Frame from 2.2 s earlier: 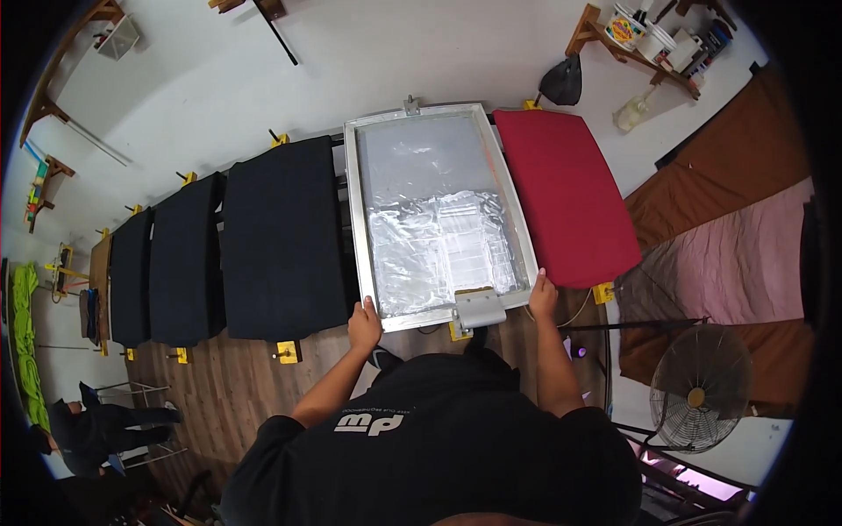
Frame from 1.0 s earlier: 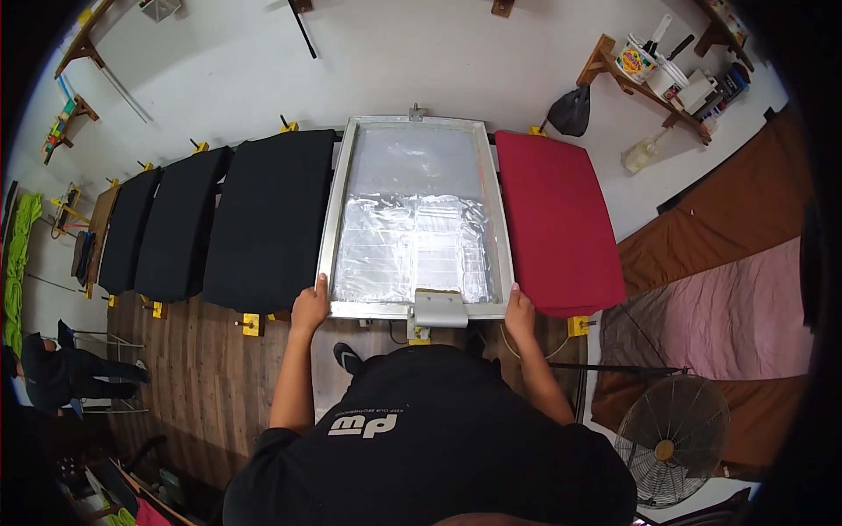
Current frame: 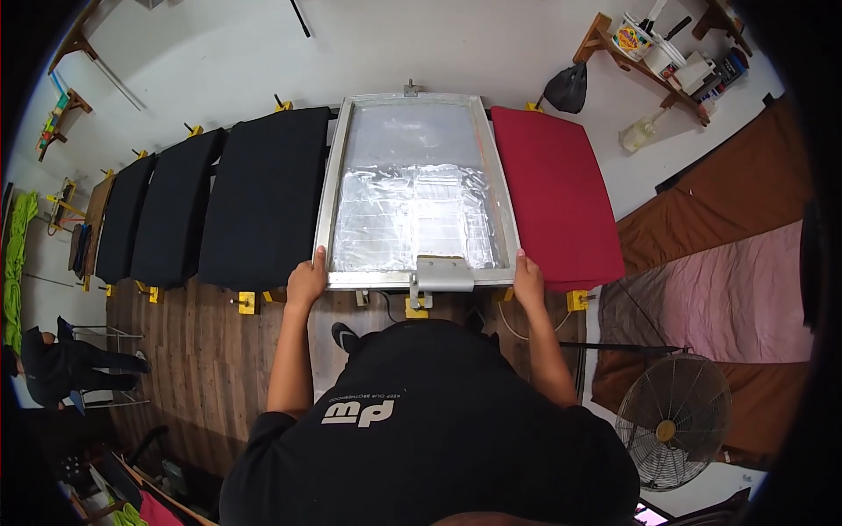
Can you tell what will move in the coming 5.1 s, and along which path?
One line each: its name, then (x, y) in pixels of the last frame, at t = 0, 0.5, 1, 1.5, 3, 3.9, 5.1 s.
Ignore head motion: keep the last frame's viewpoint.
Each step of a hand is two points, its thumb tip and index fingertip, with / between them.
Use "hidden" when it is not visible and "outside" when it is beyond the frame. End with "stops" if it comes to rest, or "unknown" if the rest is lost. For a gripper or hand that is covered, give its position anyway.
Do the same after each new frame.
left hand: (321, 247)/(315, 272) (324, 255)/(323, 275) (326, 257)/(327, 276) (328, 259)/(328, 277) (360, 222)/(415, 234) (394, 244)/(426, 259) (430, 278)/(423, 267)
right hand: (522, 250)/(516, 263) (515, 258)/(509, 270) (513, 260)/(507, 271) (509, 262)/(506, 269) (485, 238)/(465, 251) (473, 253)/(465, 260) (441, 274)/(444, 263)

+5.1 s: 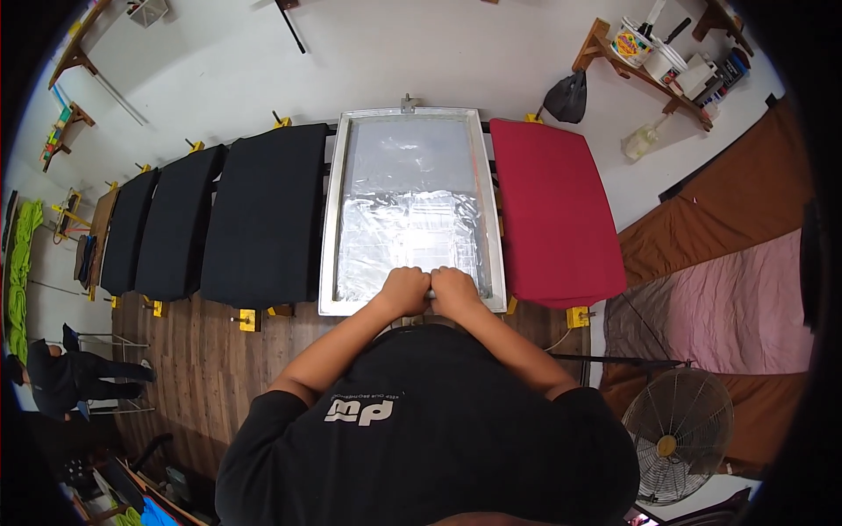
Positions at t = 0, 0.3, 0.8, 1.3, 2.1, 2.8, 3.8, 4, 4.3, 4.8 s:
metal-handled squeegee: (430, 292) (431, 267) (429, 275) (430, 282) (435, 281) (433, 282) (430, 278) (431, 303) (434, 275) (428, 272)
left hand: (426, 300)/(418, 290) (426, 278)/(418, 268) (424, 272)/(421, 264) (426, 282)/(422, 272) (426, 287)/(420, 283) (428, 288)/(421, 280) (429, 283)/(423, 272) (427, 306)/(421, 295) (429, 281)/(422, 274) (425, 281)/(418, 274)
right hand: (437, 297)/(439, 286) (437, 276)/(439, 268) (436, 270)/(435, 262) (437, 279)/(435, 269) (445, 287)/(443, 279) (441, 288)/(440, 279) (439, 282)/(437, 272) (441, 306)/(438, 297) (438, 283)/(439, 273) (439, 282)/(437, 273)

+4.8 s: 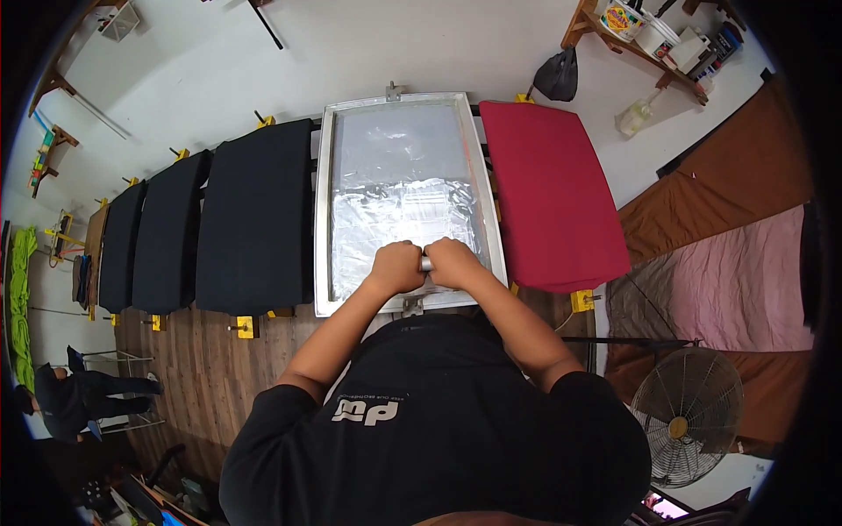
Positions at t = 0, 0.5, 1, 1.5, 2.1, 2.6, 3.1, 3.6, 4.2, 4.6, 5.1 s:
metal-handled squeegee: (425, 264) (429, 269) (431, 272) (431, 286) (429, 275) (428, 245) (429, 256) (429, 284) (432, 288) (427, 234) (429, 283)
left hand: (423, 274)/(415, 267) (419, 279)/(414, 274) (421, 281)/(414, 277) (426, 289)/(417, 282) (421, 281)/(413, 274) (421, 255)/(415, 251) (419, 266)/(416, 260) (424, 288)/(415, 283) (425, 289)/(420, 279) (419, 243)/(413, 240) (421, 292)/(415, 286)
right hand: (437, 273)/(435, 265) (441, 278)/(440, 271) (442, 278)/(441, 272) (441, 290)/(439, 281) (436, 281)/(438, 274) (439, 259)/(436, 253) (440, 265)/(438, 259) (439, 289)/(439, 281) (438, 290)/(437, 279) (434, 243)/(434, 235) (438, 291)/(440, 283)

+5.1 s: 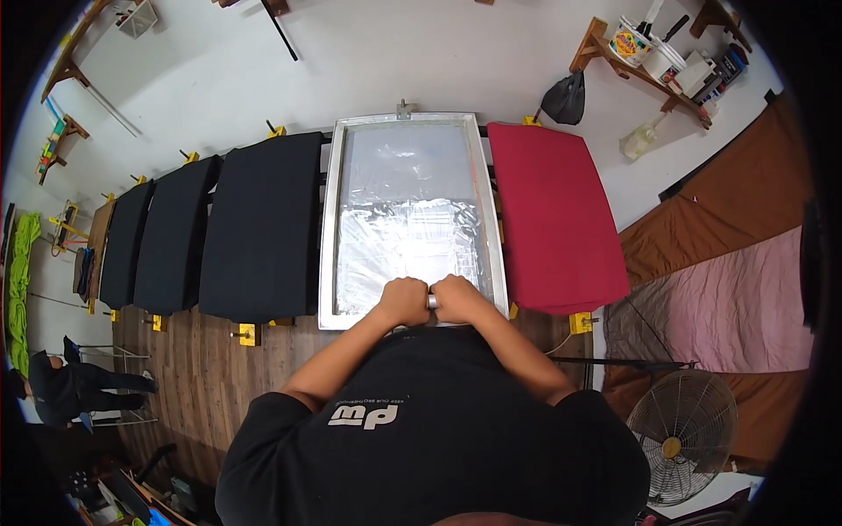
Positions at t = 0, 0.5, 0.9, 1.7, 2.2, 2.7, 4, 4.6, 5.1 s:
metal-handled squeegee: (432, 301) (432, 306) (430, 258) (435, 267) (435, 286) (433, 290) (429, 245) (434, 306) (430, 300)
left hand: (423, 309)/(418, 304) (425, 306)/(421, 294) (420, 267)/(418, 262) (426, 277)/(422, 270) (429, 295)/(418, 290) (427, 296)/(421, 288) (419, 253)/(413, 249) (422, 310)/(418, 304) (421, 297)/(420, 289)
right hand: (440, 309)/(442, 301) (440, 304)/(437, 293) (439, 267)/(437, 261) (446, 277)/(443, 272) (446, 294)/(443, 288) (442, 297)/(441, 290) (440, 252)/(436, 246) (442, 311)/(441, 304) (440, 296)/(437, 288)

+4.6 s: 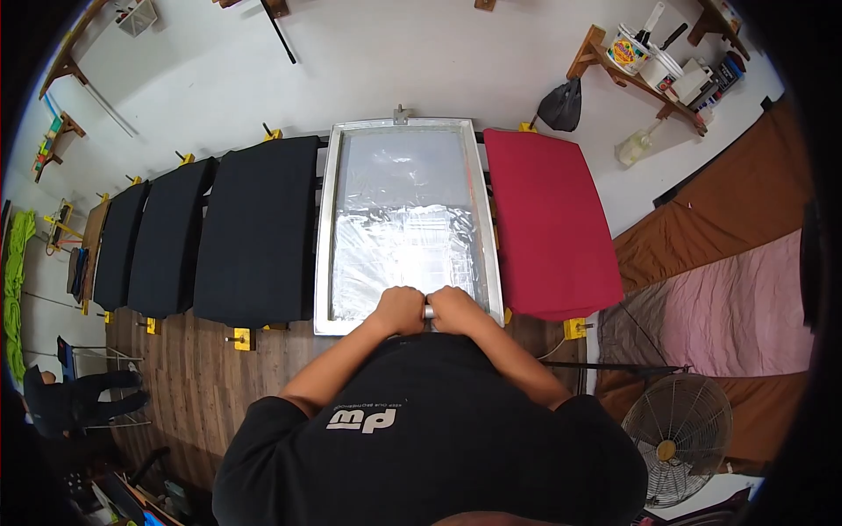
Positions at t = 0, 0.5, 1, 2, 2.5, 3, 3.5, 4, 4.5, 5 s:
metal-handled squeegee: (429, 312) (425, 306) (425, 266) (429, 309) (424, 267) (429, 302) (428, 311) (427, 268) (428, 299) (429, 310)
left hand: (418, 316)/(414, 310) (417, 303)/(415, 295) (417, 274)/(413, 270) (420, 310)/(416, 303) (414, 274)/(409, 270) (421, 310)/(412, 303) (418, 314)/(415, 307) (418, 276)/(410, 271) (418, 310)/(412, 305) (417, 313)/(415, 302)
right hand: (438, 317)/(436, 311) (435, 302)/(432, 294) (436, 275)/(434, 268) (438, 310)/(435, 301) (435, 276)/(434, 270) (440, 308)/(439, 301) (437, 314)/(437, 308) (436, 279)/(435, 273) (440, 307)/(438, 300) (439, 310)/(435, 301)

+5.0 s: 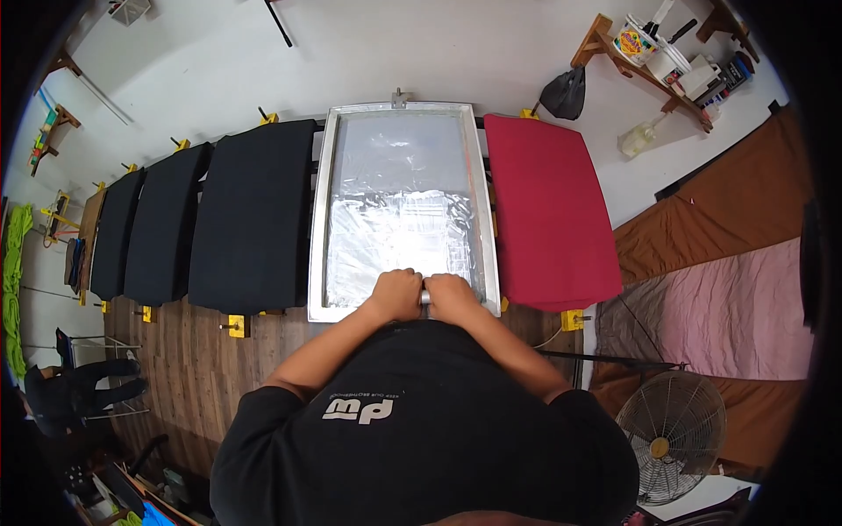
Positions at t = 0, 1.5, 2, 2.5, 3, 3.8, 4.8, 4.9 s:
metal-handled squeegee: (425, 297) (426, 303) (423, 258) (426, 291) (424, 296) (426, 297) (423, 253) (423, 253)
left hand: (413, 300)/(411, 289) (416, 304)/(412, 294) (412, 266)/(407, 262) (415, 303)/(409, 298) (415, 297)/(412, 287) (416, 303)/(411, 296) (412, 262)/(408, 257) (411, 261)/(407, 257)
right hand: (435, 298)/(431, 288) (435, 304)/(433, 295) (432, 267)/(432, 260) (436, 300)/(434, 293) (433, 298)/(431, 288) (434, 304)/(433, 294) (432, 261)/(430, 256) (431, 260)/(430, 254)

